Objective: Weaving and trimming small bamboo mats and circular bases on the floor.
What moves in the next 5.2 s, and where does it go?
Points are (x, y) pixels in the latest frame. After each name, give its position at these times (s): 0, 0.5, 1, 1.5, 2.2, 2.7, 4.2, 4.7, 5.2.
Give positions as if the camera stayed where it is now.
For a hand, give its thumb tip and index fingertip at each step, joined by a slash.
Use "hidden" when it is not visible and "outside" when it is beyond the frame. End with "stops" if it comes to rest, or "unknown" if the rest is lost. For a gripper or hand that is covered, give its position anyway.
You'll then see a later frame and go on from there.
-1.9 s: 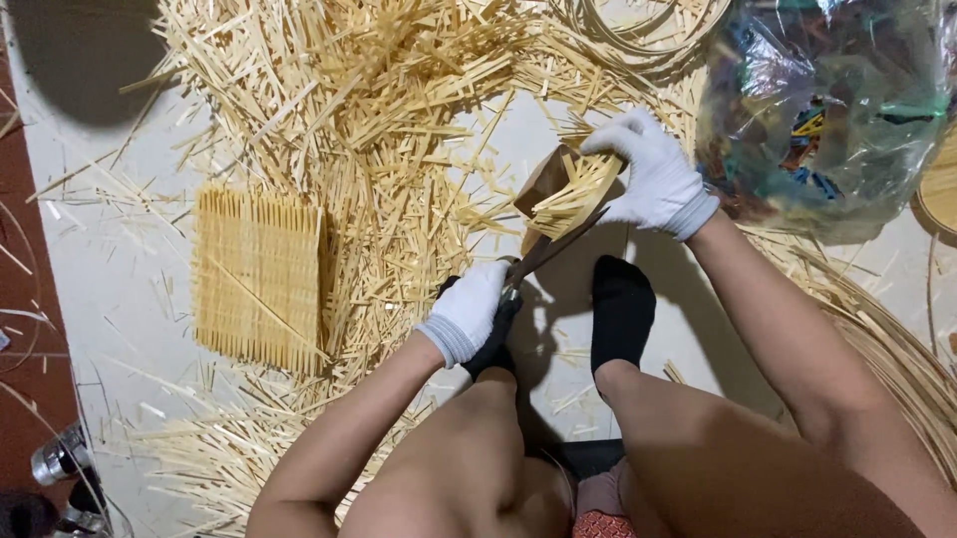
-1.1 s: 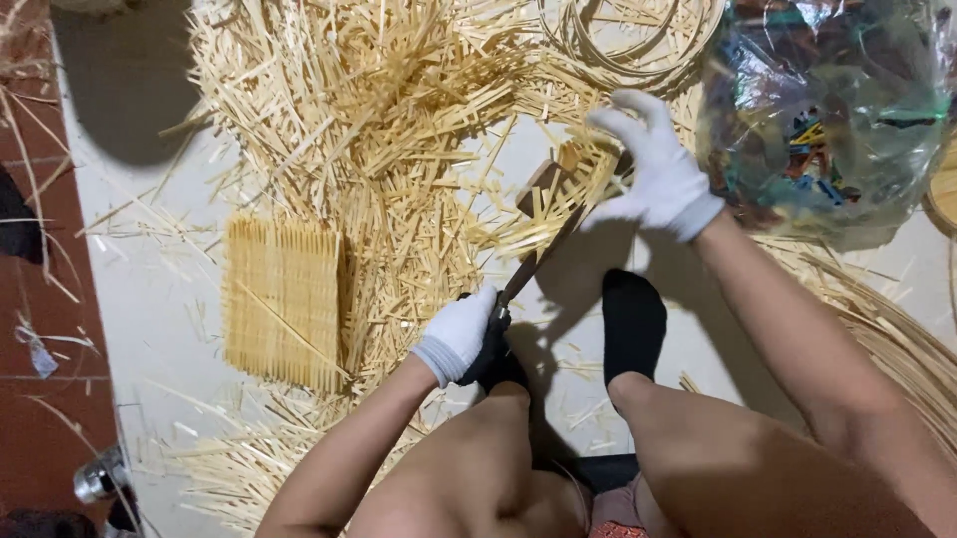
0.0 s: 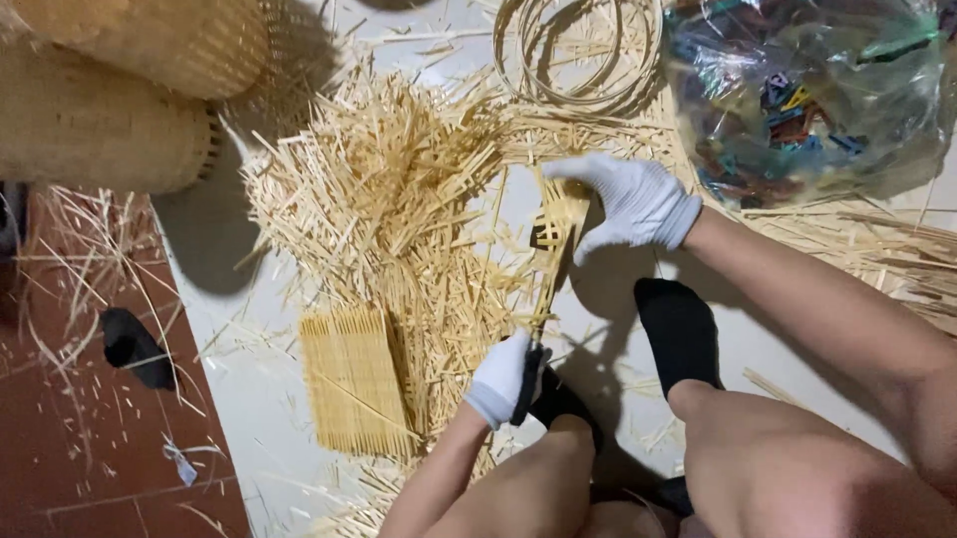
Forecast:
large black scissors: (540, 326) (517, 322) (503, 330) (509, 321) (517, 316) (517, 318) (517, 325) (478, 367) (420, 244)
round wooden mold with block handle: (553, 233) (553, 232) (552, 226) (557, 213) (558, 223) (566, 225) (556, 238) (608, 230) (570, 249)
round woven bamboo base: (565, 227) (562, 223) (567, 221) (574, 215) (576, 224) (586, 226) (571, 248) (634, 244) (573, 248)
left hand: (536, 360)/(528, 353) (533, 357)/(524, 344) (528, 351)/(525, 348) (532, 331)/(534, 332) (535, 329)/(541, 332) (531, 357)/(524, 313) (534, 354)/(528, 360) (478, 385)/(473, 379) (469, 264)/(462, 247)
right hand: (579, 264)/(551, 174) (577, 250)/(545, 173) (580, 240)/(564, 164) (585, 241)/(562, 160) (581, 239)/(566, 156) (593, 238)/(583, 191) (573, 269)/(574, 210) (631, 204)/(625, 166) (620, 244)/(602, 212)

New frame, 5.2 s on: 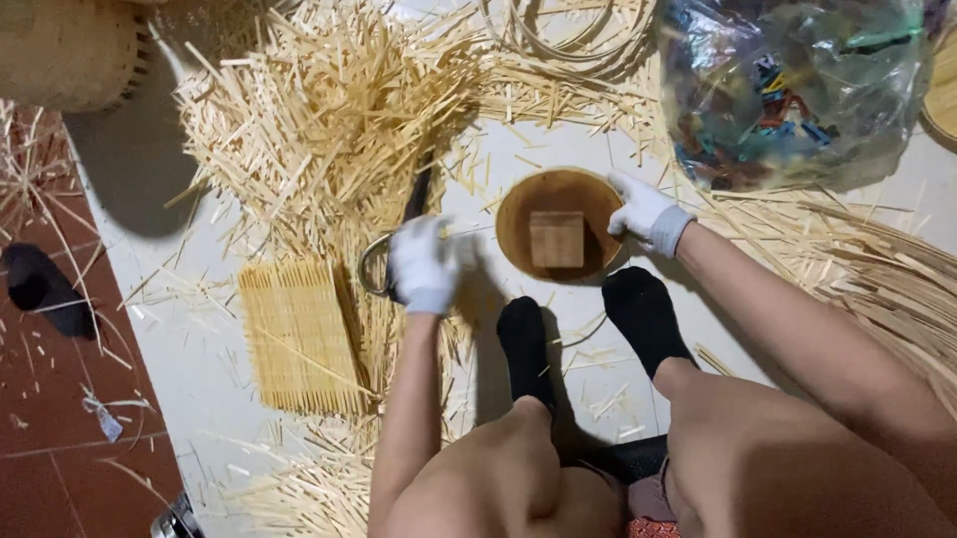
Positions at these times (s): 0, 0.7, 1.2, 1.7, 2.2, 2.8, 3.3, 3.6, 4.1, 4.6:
large black scissors: (411, 217) (417, 238) stops
round wooden mold with block handle: (559, 229) (563, 265) (561, 265) (564, 261) (559, 263) (364, 211) stops
round woven bamboo base: (562, 227) (566, 269) (565, 267) (565, 266) (574, 276) (561, 271) (557, 241) (554, 272) (552, 242) (556, 270)
left hand: (454, 238)/(447, 219) (519, 222)/(529, 224) (530, 235)/(508, 215) (578, 296)/(588, 248) (574, 289)/(593, 256) (490, 239)/(489, 233) (502, 223)/(504, 217) (515, 229)/(513, 227) (500, 216)/(496, 203) (520, 233)/(517, 234)
right hand: (611, 227)/(595, 192) (580, 208)/(580, 207) (571, 199)/(579, 198) (572, 209)/(578, 203) (573, 213)/(578, 208) (537, 217)/(539, 210) (580, 195)/(579, 189) (551, 209)/(555, 207) (589, 206)/(593, 208) (542, 219)/(544, 215)

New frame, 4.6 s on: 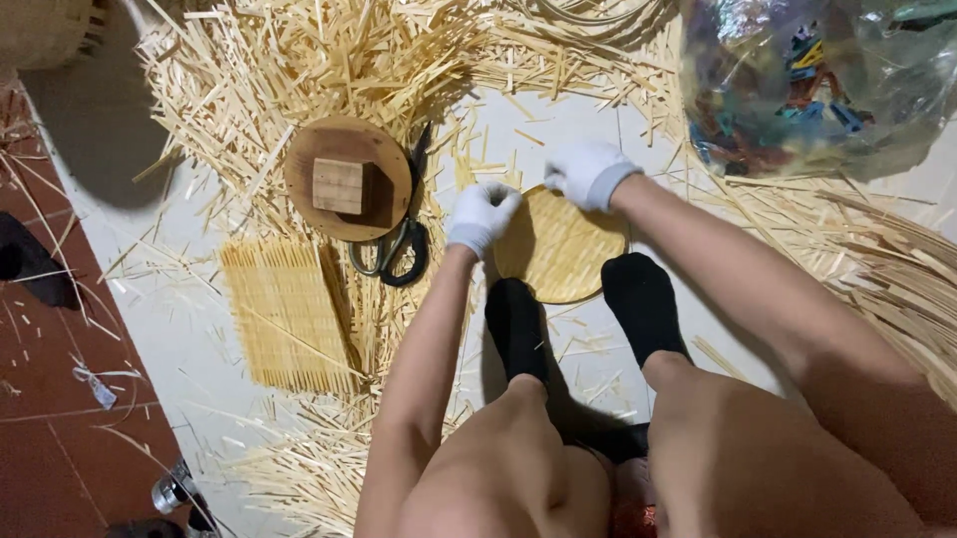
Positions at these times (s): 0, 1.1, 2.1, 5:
left hand: (521, 203)/(518, 203) (505, 183)/(505, 175) (514, 199)/(511, 201) (512, 223)/(503, 217)
right hand: (547, 188)/(548, 184) (577, 174)/(582, 167) (555, 183)/(556, 178) (864, 188)/(850, 172)

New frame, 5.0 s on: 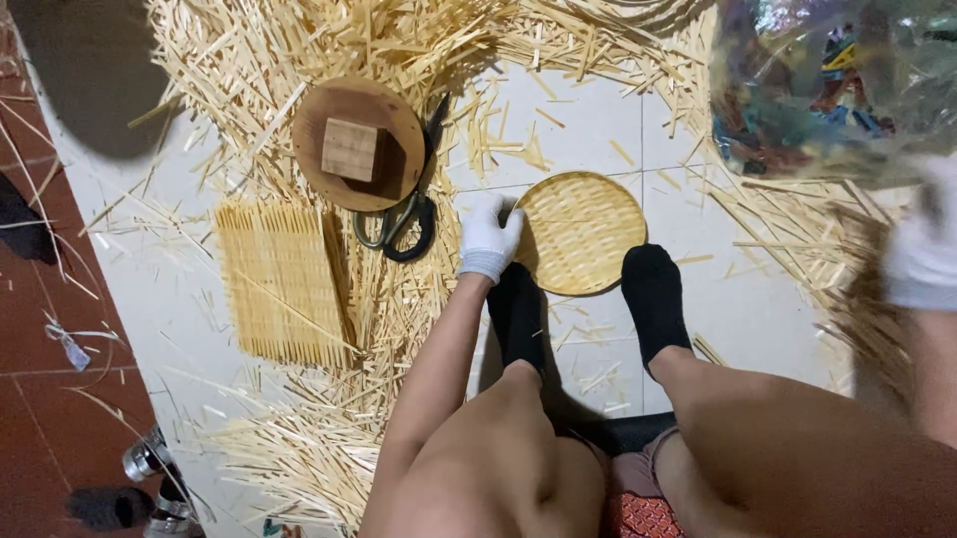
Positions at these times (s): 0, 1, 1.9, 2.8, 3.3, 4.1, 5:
round woven bamboo base: (580, 233) (573, 238) (581, 235) (592, 239) (590, 241) (580, 241) (593, 219)
long thin bamboo strip: hidden (701, 130) (706, 200) (716, 248) (720, 258) (697, 224) (731, 112)
left hand: (522, 213)/(513, 206) (520, 221)/(523, 190) (542, 191)/(534, 191) (556, 190)/(548, 187) (556, 189)/(547, 185) (556, 191)/(546, 186) (542, 204)/(532, 205)
right hand: (887, 201)/(874, 184) (588, 184)/(565, 174) (589, 185)/(590, 174) (823, 64)/(863, 58) (798, 108)/(812, 85) (583, 186)/(587, 171) (601, 155)/(608, 149)

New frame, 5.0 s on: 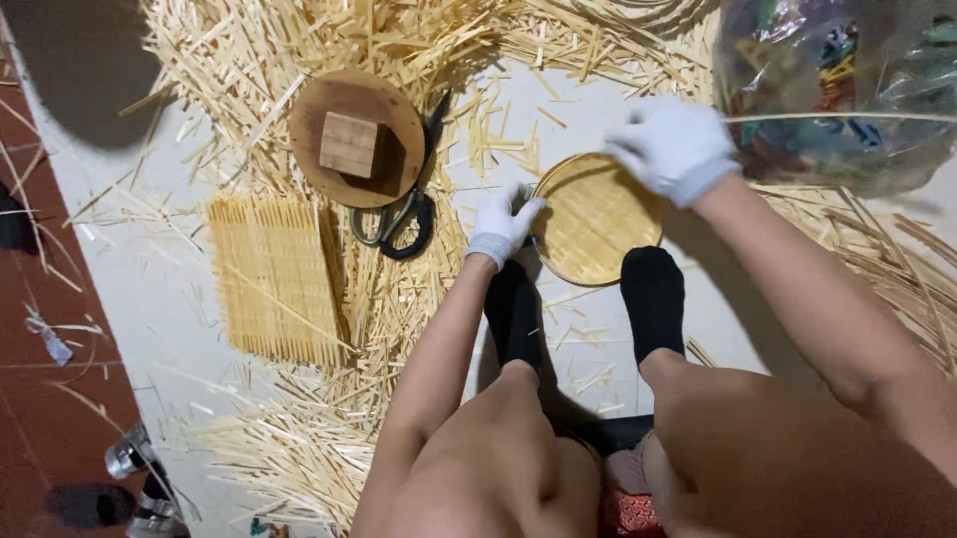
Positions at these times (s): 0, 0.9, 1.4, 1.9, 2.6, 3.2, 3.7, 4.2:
round woven bamboo base: (595, 218) (589, 239) (591, 236) (589, 228) (580, 231) (584, 224) (579, 231) (575, 235)
long thin bamboo strip: (740, 118) (586, 178) (576, 171) (576, 169) (592, 164) (574, 176) (568, 173) (579, 175)
blue clothespin: hidden (546, 289) (556, 292) (621, 289) (614, 291) hidden hidden hidden
left hand: (543, 201)/(533, 202) (541, 204)/(537, 205) (546, 197)/(566, 176) (527, 248)/(531, 188) (574, 168)/(584, 159) (527, 228)/(519, 183) (515, 234)/(532, 179) (530, 197)/(547, 174)
right hand: (609, 154)/(615, 149) (596, 187)/(595, 173) (586, 182)/(597, 170) (612, 183)/(607, 165) (606, 178)/(607, 158) (609, 178)/(617, 168) (604, 187)/(595, 171) (599, 186)/(615, 177)

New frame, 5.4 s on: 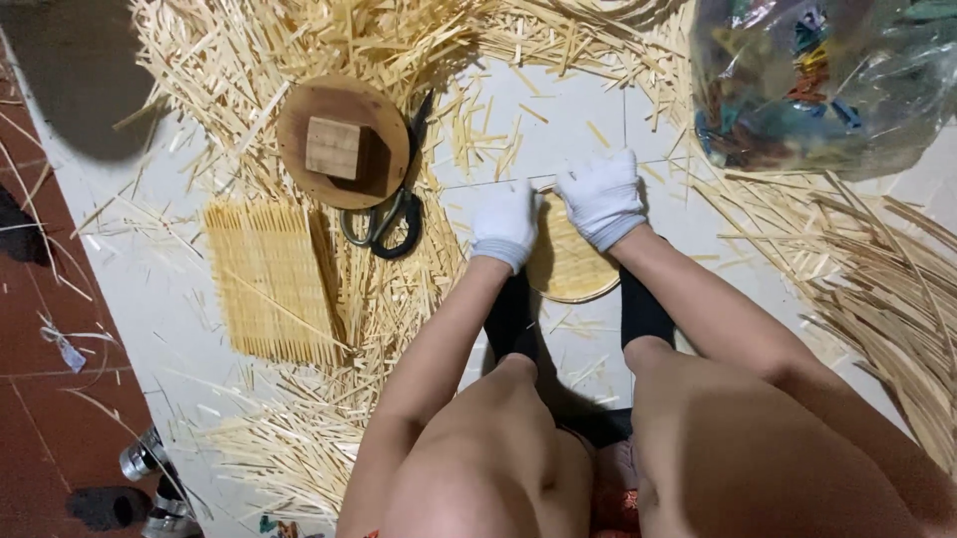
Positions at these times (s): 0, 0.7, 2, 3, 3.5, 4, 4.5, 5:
round wooden mold with block handle: (342, 142) (342, 142) (342, 142) (342, 142) (342, 142) (356, 136) (534, 240) (544, 238)
long thin bamboo strip: (547, 187) (567, 179) hidden hidden hidden hidden hidden hidden
square woven bamboo mat: (271, 281) (271, 281) (271, 281) (117, 315) (536, 78) (556, 204) (542, 221) (544, 224)
left hand: (542, 197)/(528, 196) (529, 198)/(529, 197) (314, 219)/(309, 207) (297, 287)/(256, 264) (488, 237)/(493, 190) (374, 147)/(293, 112) (553, 264)/(541, 206) (562, 260)/(549, 202)
right hand: (557, 188)/(564, 177) (588, 204)/(613, 154) (625, 156)/(610, 145) (611, 250)/(613, 265) (588, 202)/(578, 155) (606, 209)/(598, 171) (608, 212)/(618, 200) (609, 211)/(602, 201)

